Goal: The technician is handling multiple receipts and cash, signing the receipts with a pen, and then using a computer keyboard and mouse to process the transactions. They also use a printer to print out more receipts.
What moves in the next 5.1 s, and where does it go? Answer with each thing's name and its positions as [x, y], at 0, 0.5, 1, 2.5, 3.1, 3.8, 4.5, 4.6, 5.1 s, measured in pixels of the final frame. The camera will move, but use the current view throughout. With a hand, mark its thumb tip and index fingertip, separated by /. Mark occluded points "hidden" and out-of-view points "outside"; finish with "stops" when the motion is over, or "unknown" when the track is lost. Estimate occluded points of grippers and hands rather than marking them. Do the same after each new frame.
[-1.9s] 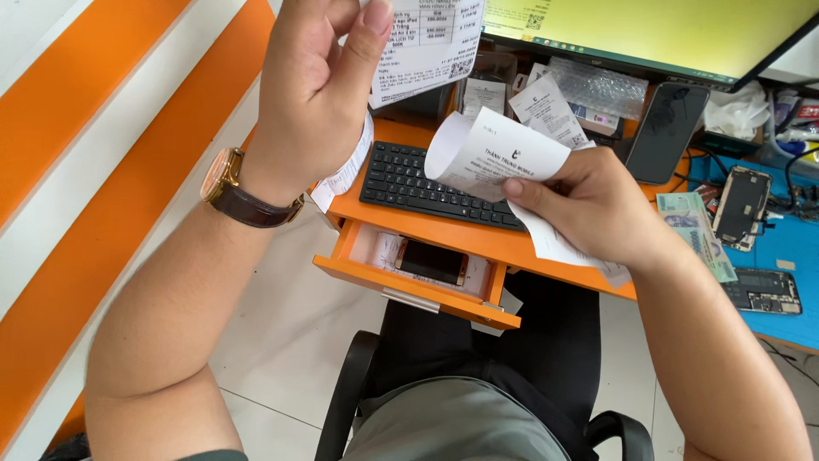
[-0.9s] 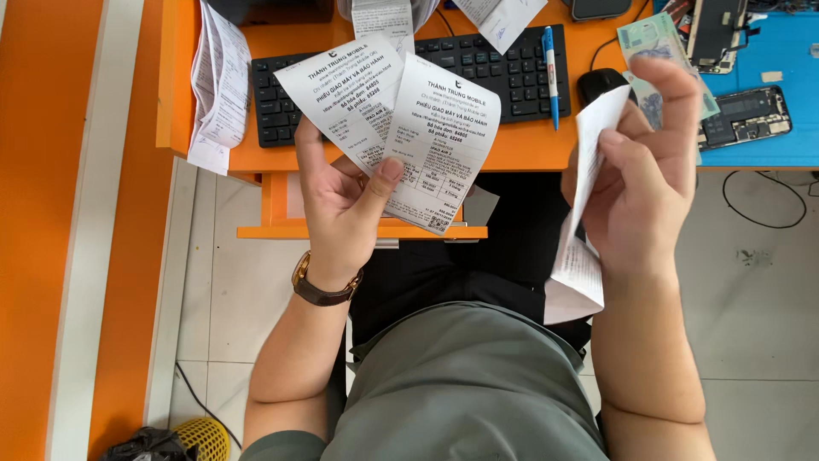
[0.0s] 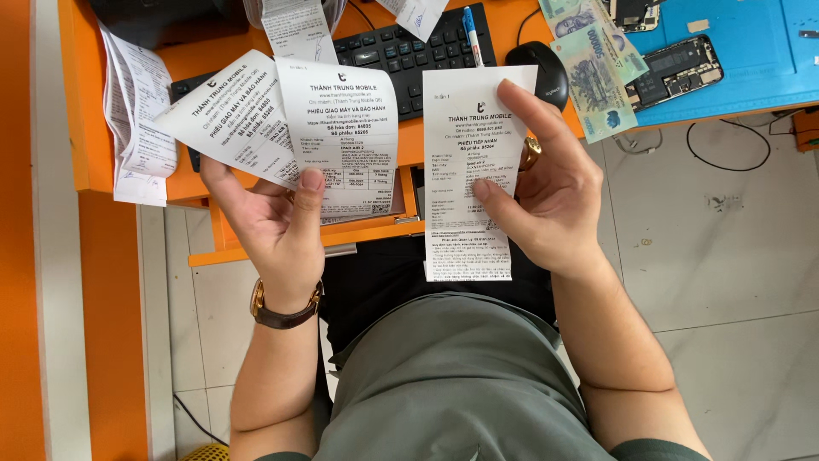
white printed delivery receipt: [233, 120] [248, 125] [328, 132] [362, 126] [360, 131] [368, 120] [338, 141] [308, 144] [239, 132]
white printed delivery receipt: [343, 138] [356, 141] [409, 166] [421, 152] [411, 174] [408, 184] [374, 198] [353, 197] [289, 167]
long white intake receipt: [471, 173] [459, 167] [464, 203] [452, 220] [428, 211] [439, 235] [395, 227] [389, 226] hidden
left hand: [310, 176]/[225, 132] [324, 180]/[241, 137] [378, 191]/[302, 136] [383, 167]/[389, 188] [382, 168]/[396, 185] [382, 152]/[391, 136] [344, 171]/[355, 156] [311, 171]/[327, 162] [237, 157]/[251, 162]
right hand: [480, 183]/[509, 97] [469, 177]/[487, 103] [454, 143]/[445, 127] [471, 138]/[476, 120] [457, 142]/[456, 141] [446, 159]/[445, 162] [414, 182]/[419, 179] [402, 192]/[417, 176] [310, 176]/[326, 176]

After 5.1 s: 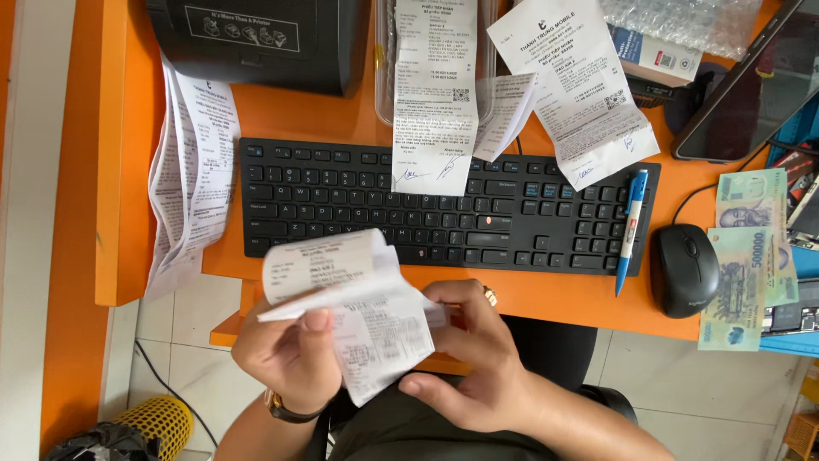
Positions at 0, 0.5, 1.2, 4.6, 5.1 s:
white printed delivery receipt: [322, 264] [321, 258] [319, 248] [306, 304] [365, 345]
white printed delivery receipt: [377, 336] [360, 248] [286, 275] [365, 348] [450, 397]
creased signed receipt: [435, 92] [435, 92] [435, 92] [435, 92] [546, 278]
left hand: [318, 317]/[326, 302] [297, 227]/[310, 213] [257, 249]/[292, 241] [323, 352]/[336, 335] [385, 400]/[406, 397]
right hand: [411, 386]/[418, 353] [425, 322]/[439, 344] [455, 329]/[431, 328] unknown

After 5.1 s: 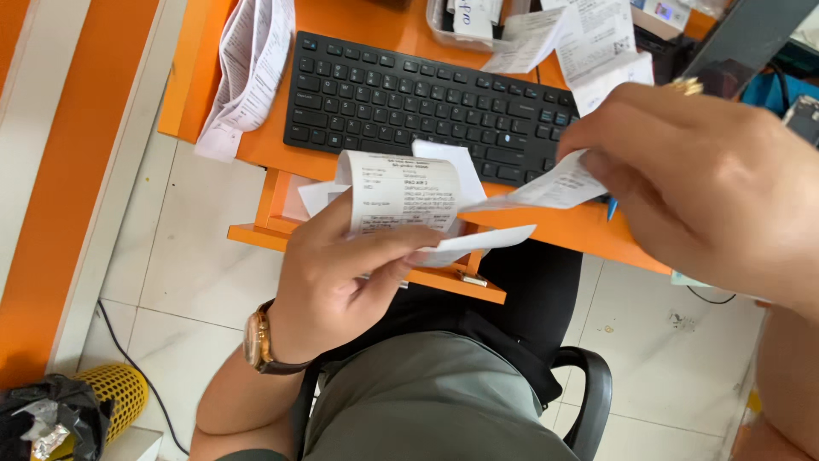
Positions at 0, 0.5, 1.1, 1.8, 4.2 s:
white printed delivery receipt: [402, 192] [479, 249] [529, 244] [525, 235] [372, 121]
white printed delivery receipt: [473, 243] [553, 312] [544, 347] [574, 303] [422, 207]
creased signed receipt: [550, 188] [632, 312] [619, 331] hidden hidden
left hand: [412, 249]/[434, 241] [507, 295]/[511, 278] [542, 317]/[545, 306] [549, 302]/[544, 280] [399, 174]/[377, 176]
right hand: [617, 158]/[574, 154] [664, 295]/[594, 288] [603, 330]/[595, 312] [615, 282]/[625, 293] outside

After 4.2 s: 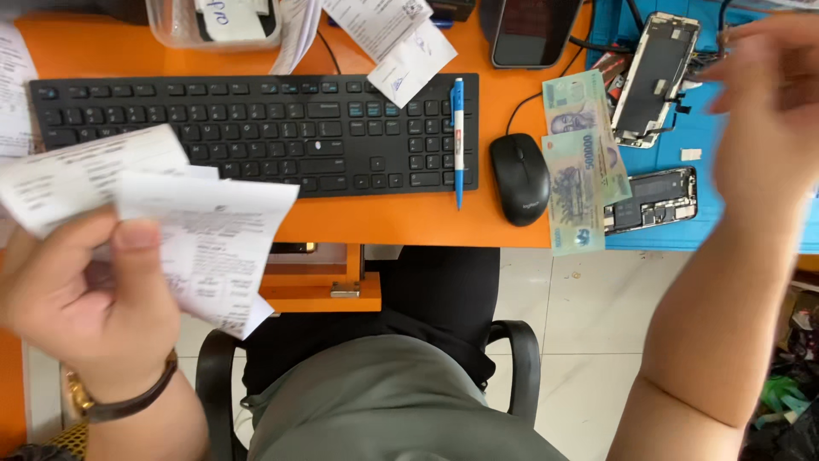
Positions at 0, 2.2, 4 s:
white printed delivery receipt: [90, 177] [263, 209] [137, 166]
white printed delivery receipt: [211, 250] [319, 285] [244, 220]
left hand: [141, 230]/[145, 228] [281, 258]/[300, 260] [192, 210]/[198, 198]

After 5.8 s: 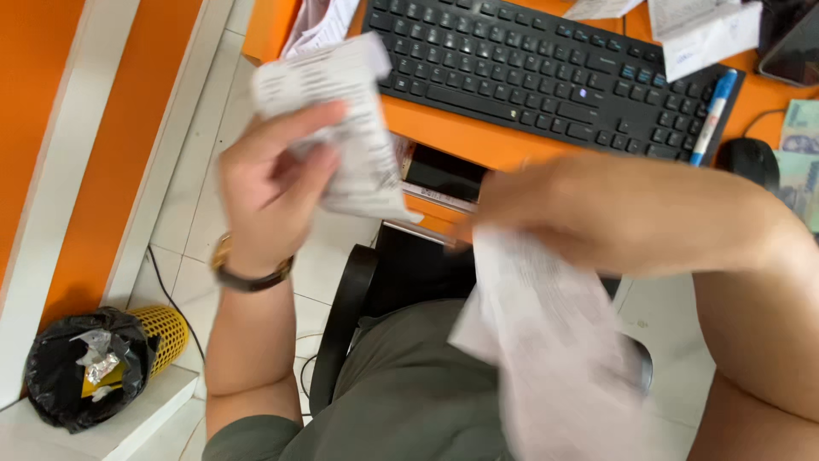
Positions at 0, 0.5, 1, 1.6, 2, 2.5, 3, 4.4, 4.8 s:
white printed delivery receipt: [335, 122] [545, 134] [545, 97] [544, 87] [504, 80] [511, 92] [501, 96] stops
white printed delivery receipt: [550, 333] hidden hidden [610, 129] [602, 124] [607, 130] [602, 124] [602, 134] [602, 134]
blue and white pen: [713, 118] [713, 118] [713, 118] [713, 118] [713, 118] [718, 141] [762, 161] [651, 212] [642, 222]
left hand: [331, 153]/[330, 114] [552, 140]/[585, 105] [552, 110]/[569, 79] [554, 134]/[570, 140] [527, 164]/[562, 166] [534, 174]/[573, 180] [540, 210]/[575, 158] [538, 216]/[571, 190] [534, 213]/[569, 192]

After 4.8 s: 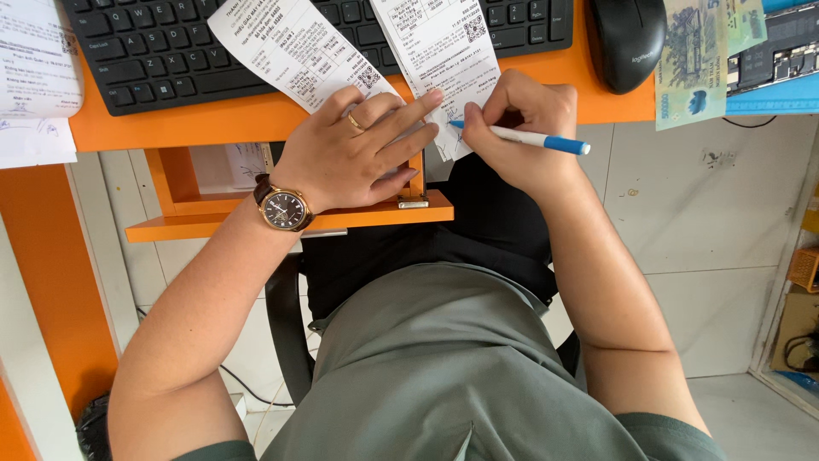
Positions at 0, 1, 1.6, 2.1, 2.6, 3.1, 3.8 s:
white printed delivery receipt: [297, 54] [392, 59] [388, 53] [388, 53] [388, 53] [375, 38] [439, 57]
white printed delivery receipt: [442, 49] [481, 18] [491, 33] [491, 33] [491, 33] [467, 5] hidden
blue and white pen: [522, 137] [506, 133] [495, 126] [493, 134] [669, 68] [527, 55] [542, 152]
left hand: [412, 167]/[434, 131] [409, 101]/[415, 99] [418, 105]/[420, 94] [412, 104]/[419, 93] [379, 100]/[388, 60] [374, 108]/[370, 66] [433, 132]/[414, 55]
right hand: [470, 112]/[496, 138] [447, 110]/[472, 128] [445, 106]/[469, 125] [451, 106]/[471, 127] [671, 13]/[600, 60] [482, 17]/[538, 12] [507, 112]/[539, 127]

